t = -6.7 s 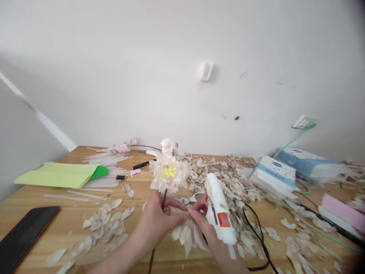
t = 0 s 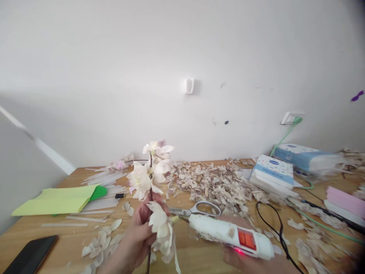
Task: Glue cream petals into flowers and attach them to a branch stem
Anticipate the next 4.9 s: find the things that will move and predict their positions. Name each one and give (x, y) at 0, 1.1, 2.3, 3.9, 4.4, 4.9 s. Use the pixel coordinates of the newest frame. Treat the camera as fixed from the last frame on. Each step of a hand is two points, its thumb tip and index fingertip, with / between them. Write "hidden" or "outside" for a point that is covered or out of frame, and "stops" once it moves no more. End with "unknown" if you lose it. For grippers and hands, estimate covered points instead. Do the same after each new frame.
white hot glue gun: (231, 235) (195, 257) outside stops
branch stem with cream flowers: (150, 185) (136, 178) (159, 192) hidden hidden (183, 197)
cream petal flower head: (163, 228) (146, 215) (173, 235) (233, 192) (243, 185) (253, 192)
left hand: (164, 221)/(160, 202) (147, 207)/(144, 192) (173, 225)/(170, 204) unknown
right hand: (222, 253)/(213, 225) (204, 267)/(197, 248) (198, 254)/(182, 220) (242, 215)/(240, 171) (265, 196)/(245, 172) (283, 210)/(263, 173)

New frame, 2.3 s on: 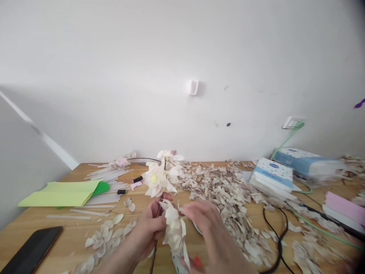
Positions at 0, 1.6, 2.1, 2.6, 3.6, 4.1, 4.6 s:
branch stem with cream flowers: (161, 188) hidden hidden (184, 195) (185, 192) (177, 191) (175, 191)
cream petal flower head: (175, 228) (233, 189) (243, 185) (252, 189) (223, 176) (252, 192) (226, 196)
right hand: (197, 247)/(183, 214) (240, 209)/(240, 170) (263, 195)/(245, 172) (278, 205)/(262, 173) (235, 187)/(236, 166) (260, 207)/(284, 199) (223, 215)/(257, 214)

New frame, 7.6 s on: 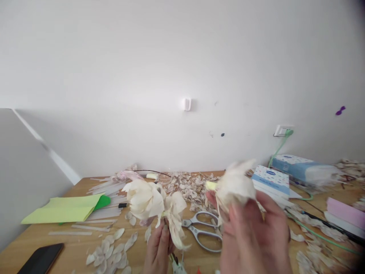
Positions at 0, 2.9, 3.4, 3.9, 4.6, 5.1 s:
branch stem with cream flowers: (158, 209) (180, 210) (183, 210) stops
cream petal flower head: (234, 189) (201, 198) (207, 195) stops
left hand: (170, 233)/(173, 229) (181, 239)/(191, 244) (184, 237)/(187, 256) (184, 236)/(185, 259) (184, 235)/(186, 256) (184, 237)/(186, 260)
right hand: (230, 199)/(241, 191) (206, 218)/(225, 181) (199, 204)/(218, 169) (200, 204)/(213, 171) (203, 205)/(210, 178) (200, 203)/(210, 181)

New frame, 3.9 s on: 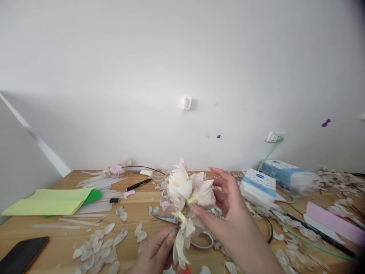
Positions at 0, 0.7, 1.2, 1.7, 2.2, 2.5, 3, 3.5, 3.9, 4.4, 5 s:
branch stem with cream flowers: (178, 208) (178, 207) (177, 205) (177, 206) (177, 206) (178, 206) (179, 206) (176, 204) (174, 202) (171, 201) (169, 200)
cream petal flower head: (202, 193) (204, 193) (202, 194) (201, 192) (201, 192) (201, 192) (201, 193) (195, 188) (190, 184) (185, 181) (183, 181)
left hand: (177, 233)/(176, 255) (177, 232)/(177, 252) (177, 233)/(177, 256) (178, 233)/(178, 256) (177, 233)/(178, 255) (177, 232)/(178, 253) (178, 235)/(178, 253) (175, 228)/(175, 256) (173, 225)/(176, 243) (172, 225)/(165, 258) (169, 226)/(160, 259)
right hand: (196, 202)/(210, 171) (198, 203)/(207, 178) (197, 201)/(207, 180) (195, 200)/(206, 179) (196, 200)/(211, 180) (196, 199)/(211, 179) (195, 200)/(210, 177) (202, 194)/(214, 177) (216, 191)/(215, 177) (224, 174)/(215, 175) (272, 180)/(217, 171)

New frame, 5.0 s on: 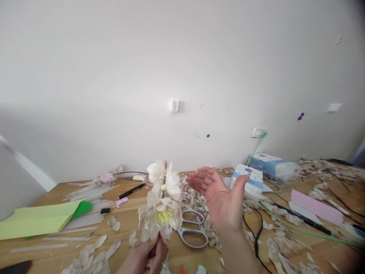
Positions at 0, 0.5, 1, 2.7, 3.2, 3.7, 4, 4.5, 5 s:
white hot glue gun: (174, 271) (174, 271) (174, 271) (174, 271) (187, 240) (199, 211) (198, 205) (183, 221) (175, 216)
branch stem with cream flowers: (160, 204) (152, 199) (152, 200) (114, 192) (139, 204) (152, 222) (146, 231) (160, 263) (161, 254)
cream petal flower head: (173, 183) (165, 181) (167, 181) (129, 172) (159, 186) (170, 200) (166, 214) (184, 259) (184, 246)
left hand: (160, 231)/(151, 267) (154, 223)/(148, 257) (152, 230)/(144, 263) (113, 209)/(117, 213) (132, 225)/(134, 243) (143, 240)/(145, 261) (134, 249)/(133, 270) (141, 271)/outside (142, 268)/outside
right hand: (249, 174)/(201, 171) (236, 165)/(199, 172) (220, 169)/(198, 165) outside/(187, 260) unknown

